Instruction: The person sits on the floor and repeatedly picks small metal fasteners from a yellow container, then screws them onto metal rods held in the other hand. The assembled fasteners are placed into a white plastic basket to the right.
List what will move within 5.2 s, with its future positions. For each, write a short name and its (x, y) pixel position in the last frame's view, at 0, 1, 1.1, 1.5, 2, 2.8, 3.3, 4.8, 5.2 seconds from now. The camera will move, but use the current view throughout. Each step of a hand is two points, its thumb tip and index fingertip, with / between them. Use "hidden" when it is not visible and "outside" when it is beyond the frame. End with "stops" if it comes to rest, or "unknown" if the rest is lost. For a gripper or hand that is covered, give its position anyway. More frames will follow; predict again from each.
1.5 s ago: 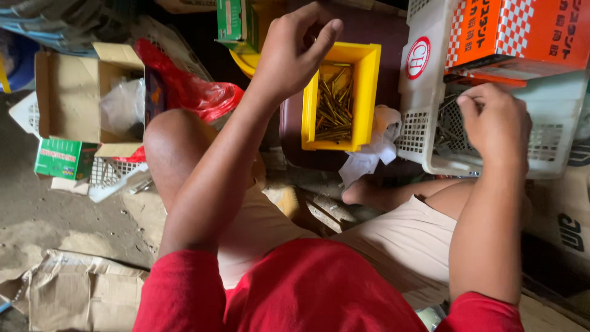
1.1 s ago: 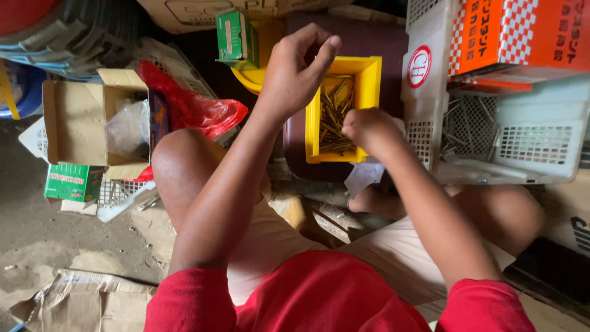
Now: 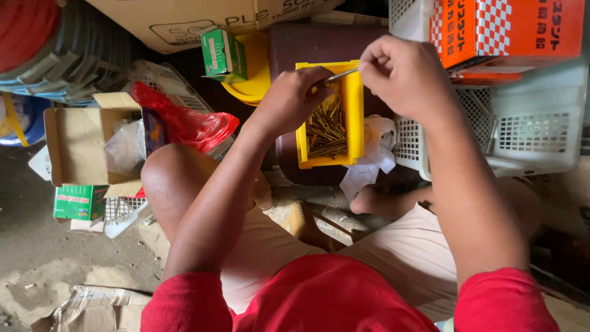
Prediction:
threaded metal rod: (339, 76) (327, 34) (327, 35) (321, 35) (324, 37) (331, 54) (340, 83) (322, 60) (322, 55)
left hand: (330, 91)/(328, 88) (317, 52)/(316, 55) (317, 53)/(317, 55) (310, 53)/(310, 54) (313, 55)/(313, 56) (317, 64)/(321, 60) (324, 85)/(329, 84) (306, 67)/(307, 68) (306, 64)/(309, 64)
right hand: (365, 66)/(365, 69) (348, 96)/(351, 88) (343, 103)/(342, 96) (339, 127)/(339, 121) (345, 143)/(342, 150) (341, 151)/(343, 147) (386, 119)/(388, 115) (320, 109)/(323, 119) (327, 106)/(329, 107)

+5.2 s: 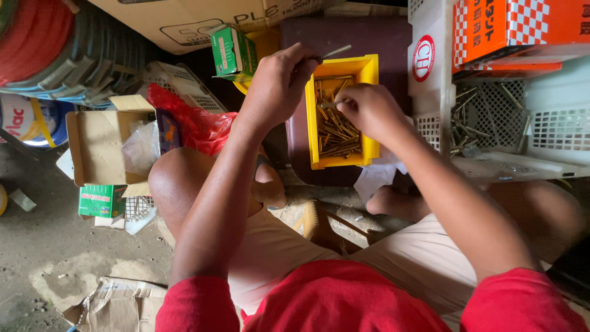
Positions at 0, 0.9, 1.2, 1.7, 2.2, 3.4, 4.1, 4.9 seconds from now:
threaded metal rod: (331, 53) (362, 83) (362, 84) (363, 84) (364, 86) (367, 90) (365, 75) (313, 31)
metal anchor sleeve: (329, 104) (396, 77) (394, 78) (398, 77) (386, 82) (383, 86) (376, 65) hidden
left hand: (314, 63)/(318, 63) (342, 89)/(349, 85) (343, 90)/(349, 88) (345, 91)/(350, 87) (346, 90)/(356, 89) (359, 92)/(368, 93) (359, 82)/(363, 90) (308, 43)/(309, 63)
right hand: (339, 105)/(341, 106) (409, 77)/(407, 76) (408, 78)/(405, 75) (413, 71)/(410, 81) (398, 80)/(399, 79) (396, 81)/(397, 78) (380, 66)/(378, 63) (327, 89)/(326, 89)

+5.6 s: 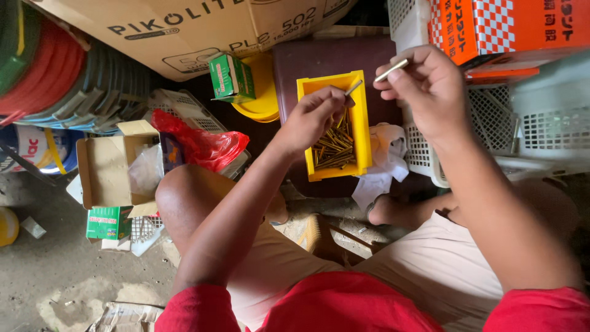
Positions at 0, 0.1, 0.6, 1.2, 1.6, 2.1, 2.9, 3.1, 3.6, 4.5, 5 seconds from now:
threaded metal rod: (351, 90) (361, 96) (369, 98) (363, 105) (328, 66) (310, 56) (309, 57) (311, 57) (317, 76) (311, 73) (309, 69)
shiny metal anchor sleeve: (392, 70) (389, 78) (394, 81) (369, 101) (331, 61) (312, 52) (311, 53) (313, 53) (320, 73) (313, 71) (310, 68)
small metal washer: hidden hidden hidden hidden hidden hidden hidden hidden (339, 67) (321, 63) (318, 60)
left hand: (340, 99)/(347, 107) (350, 102)/(358, 112) (356, 105)/(364, 115) (357, 108)/(364, 121) (319, 75)/(335, 85) (304, 66)/(313, 81) (303, 68)/(305, 85) (303, 67)/(307, 85) (307, 82)/(313, 96) (303, 78)/(307, 93) (298, 78)/(307, 91)
right hand: (391, 73)/(394, 65) (389, 81)/(391, 72) (391, 86)/(396, 77) (362, 115)/(360, 103) (350, 105)/(349, 97) (322, 102)/(325, 106) (332, 113)/(335, 120) (331, 107)/(333, 114) (344, 64)/(345, 56) (335, 64)/(331, 62) (318, 106)/(319, 112)

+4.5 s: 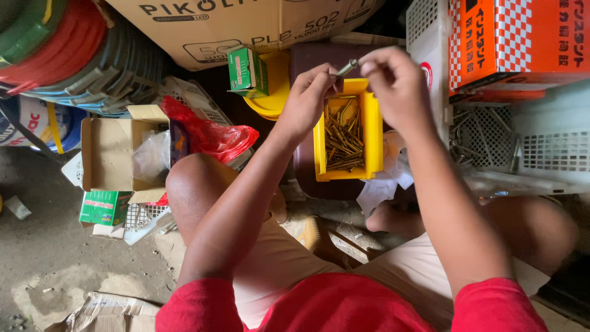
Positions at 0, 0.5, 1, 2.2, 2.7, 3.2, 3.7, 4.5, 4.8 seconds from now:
threaded metal rod: (343, 71) (340, 67) (341, 67) (378, 118) (377, 124) (378, 126) (380, 128) (359, 93) (342, 78)
shiny metal anchor sleeve: (345, 69) (341, 66) (342, 66) (379, 118) (377, 125) (379, 126) (380, 128) (359, 93) (342, 78)
small metal washer: (354, 63) (350, 60) (350, 61) (389, 118) hidden hidden hidden (368, 90) (350, 71)
small metal nut: hidden hidden hidden (395, 117) (393, 124) hidden hidden (389, 99) hidden
left hand: (334, 75)/(336, 91) (328, 75)/(335, 89) (328, 75)/(335, 90) (365, 120)/(364, 130) (366, 126)/(363, 133) (368, 130)/(362, 129) (370, 131)/(364, 130) (343, 97)/(346, 114) (331, 86)/(329, 101)
right hand: (366, 65)/(362, 63) (333, 108)/(332, 114) (338, 105)/(339, 116) (394, 121)/(397, 110) (396, 120)/(396, 123) (396, 114)/(400, 141) (399, 116)/(400, 144) (395, 102)/(390, 100) (354, 108)/(354, 106)

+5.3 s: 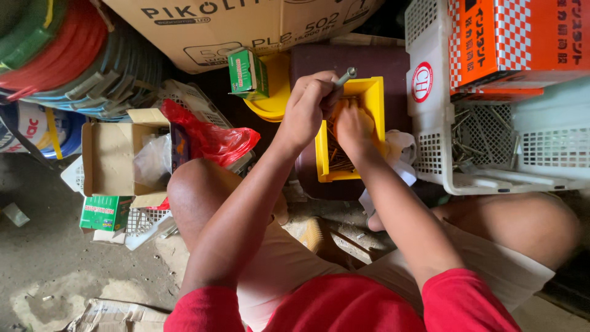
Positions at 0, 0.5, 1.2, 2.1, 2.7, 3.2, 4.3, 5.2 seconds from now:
threaded metal rod: (344, 79) (345, 79) (348, 80) (349, 82) (364, 99) (377, 115) (378, 128) (377, 122)
shiny metal anchor sleeve: (344, 79) (345, 79) (348, 80) (349, 82) (364, 99) (377, 115) (378, 128) (377, 122)
small metal washer: (351, 72) (354, 73) (356, 73) (359, 75) (374, 95) (386, 114) (391, 128) (390, 121)
small metal nut: hidden hidden hidden hidden hidden (395, 114) (395, 129) (396, 121)
left hand: (330, 88)/(328, 104) (331, 89)/(331, 105) (334, 89)/(331, 105) (334, 89)/(336, 104) (346, 101)/(348, 120) (360, 113)/(357, 130) (364, 131)/(364, 131) (362, 127)/(362, 127)
right hand: (346, 111)/(347, 110) (344, 108)/(346, 99) (349, 104)/(349, 103) (348, 98)/(350, 100) (387, 111)/(388, 92) (396, 118)/(400, 99) (406, 111)/(390, 111) (396, 130)/(398, 117)

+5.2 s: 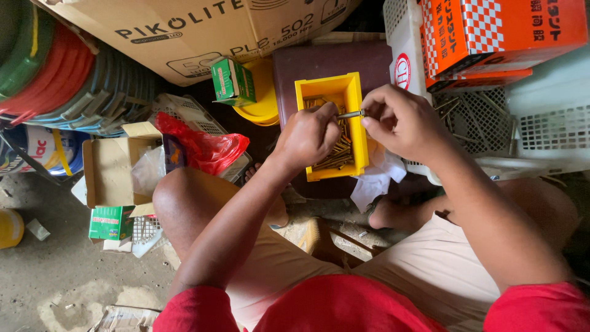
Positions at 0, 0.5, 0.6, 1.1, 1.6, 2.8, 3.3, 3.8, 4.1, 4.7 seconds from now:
threaded metal rod: (348, 115) (351, 114) (351, 114) (355, 115) (354, 114) (362, 114) (377, 112) (472, 118) hidden hidden
shiny metal anchor sleeve: (348, 115) (351, 114) (351, 114) (355, 115) (354, 114) (362, 114) (377, 112) (472, 118) hidden hidden
small metal washer: (361, 113) (364, 112) (364, 111) hidden hidden (375, 111) hidden hidden hidden hidden
small metal nut: (364, 113) (367, 112) (367, 110) (370, 112) hidden (378, 110) hidden hidden hidden hidden
left hand: (334, 122)/(336, 122) (335, 122)/(337, 121) (337, 123)/(337, 120) (343, 127)/(341, 122) (343, 126)/(342, 123) (347, 121)/(349, 118) (352, 127)/(355, 104) outside outside (279, 132)/(298, 133)
right hand: (365, 121)/(366, 108) (371, 103)/(372, 111) (368, 118)/(371, 104) (372, 102)/(374, 110) (373, 106)/(374, 109) (370, 114)/(376, 104) (388, 108)/(387, 98) (483, 109)/(486, 104) (466, 104)/(478, 97) (450, 98)/(455, 84)

